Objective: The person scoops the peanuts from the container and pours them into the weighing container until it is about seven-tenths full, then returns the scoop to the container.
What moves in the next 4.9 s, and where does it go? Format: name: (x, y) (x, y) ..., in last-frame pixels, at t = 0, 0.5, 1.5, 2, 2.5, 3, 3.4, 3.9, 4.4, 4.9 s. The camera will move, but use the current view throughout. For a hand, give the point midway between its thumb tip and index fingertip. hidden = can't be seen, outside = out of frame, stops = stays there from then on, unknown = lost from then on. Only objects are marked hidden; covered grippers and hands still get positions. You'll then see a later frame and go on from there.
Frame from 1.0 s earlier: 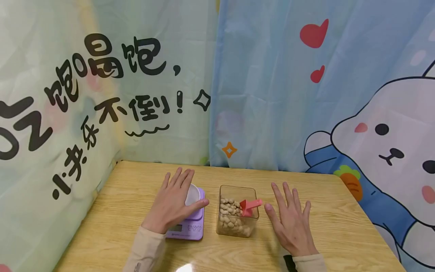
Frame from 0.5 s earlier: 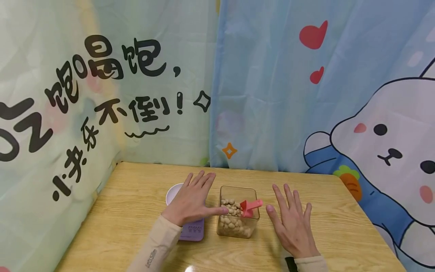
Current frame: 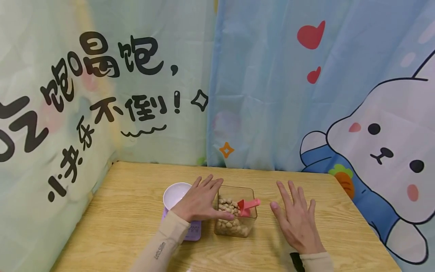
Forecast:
pink plastic scoop: (247, 206) (247, 206) (245, 207) (246, 204) (247, 199) (246, 199) (245, 199) (250, 198) (251, 198) (252, 192)
scoopful of peanuts: hidden hidden hidden hidden hidden (231, 202) (230, 200) (234, 196) (236, 196) (237, 189)
right hand: (285, 188) (270, 186) (264, 201) (261, 200) (264, 192) (268, 193) (268, 194) (273, 195) (275, 194) (276, 189)

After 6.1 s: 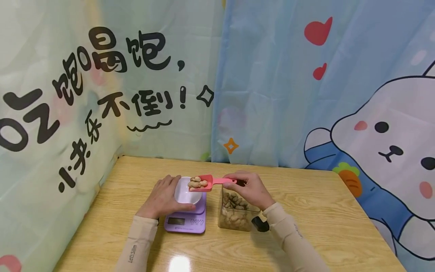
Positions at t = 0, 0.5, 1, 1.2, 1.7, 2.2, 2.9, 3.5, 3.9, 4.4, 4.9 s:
pink plastic scoop: (211, 182) (204, 188) (206, 188) (206, 187) (208, 187) (235, 175) (254, 191) (246, 197) (246, 197) (250, 196) (251, 195)
scoopful of peanuts: (197, 183) (186, 195) stops
left hand: (204, 187) (204, 187) (204, 187) (204, 187) (204, 187) (204, 187) (203, 187) (207, 182) (237, 185) (247, 190) (248, 190)
right hand: (237, 179) (228, 183) (230, 183) (231, 184) (233, 184) (261, 175) (276, 188) (267, 192) stops

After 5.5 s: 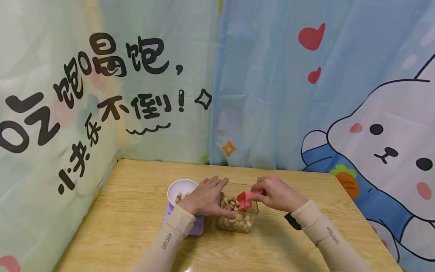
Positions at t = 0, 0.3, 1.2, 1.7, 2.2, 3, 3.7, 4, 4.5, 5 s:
scoopful of peanuts: hidden hidden hidden (226, 203) (226, 199) (233, 196) (236, 196) stops
right hand: (262, 193) (265, 193) (262, 194) (262, 195) (261, 194) (271, 196) stops

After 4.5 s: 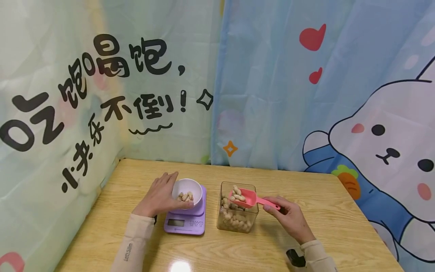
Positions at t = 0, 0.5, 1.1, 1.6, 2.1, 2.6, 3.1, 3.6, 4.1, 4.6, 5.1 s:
pink plastic scoop: (254, 199) (254, 198) (241, 186) (215, 181) (206, 190) (207, 190) (211, 193) (213, 188) (233, 178) (252, 188) (247, 196)
scoopful of peanuts: (238, 195) (238, 194) (225, 183) (200, 180) (189, 197) (185, 196) stops
right hand: (275, 197) (275, 195) (263, 184) (238, 179) (227, 186) (229, 187) (234, 191) (236, 186) (258, 178) (275, 187) (267, 193)

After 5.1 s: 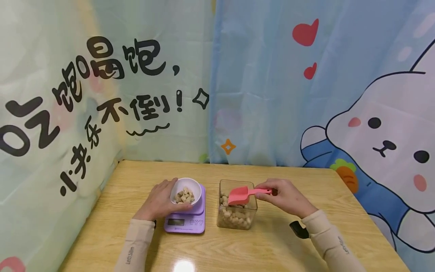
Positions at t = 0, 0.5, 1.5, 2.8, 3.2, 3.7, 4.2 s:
left hand: (200, 187) (203, 182) (241, 190) stops

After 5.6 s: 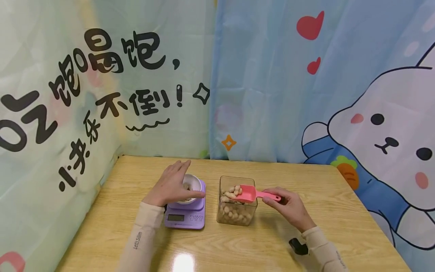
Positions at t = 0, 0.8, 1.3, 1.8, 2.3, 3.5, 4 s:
pink plastic scoop: (254, 193) (254, 193) (255, 182) (229, 173) (207, 186) (209, 187) (237, 181)
scoopful of peanuts: (235, 192) (235, 191) (236, 179) (209, 172) (190, 190) (184, 191) (184, 191)
left hand: (213, 174) (200, 184) stops
right hand: (275, 191) (275, 190) (277, 180) (253, 171) (229, 181) (232, 184) (259, 178)

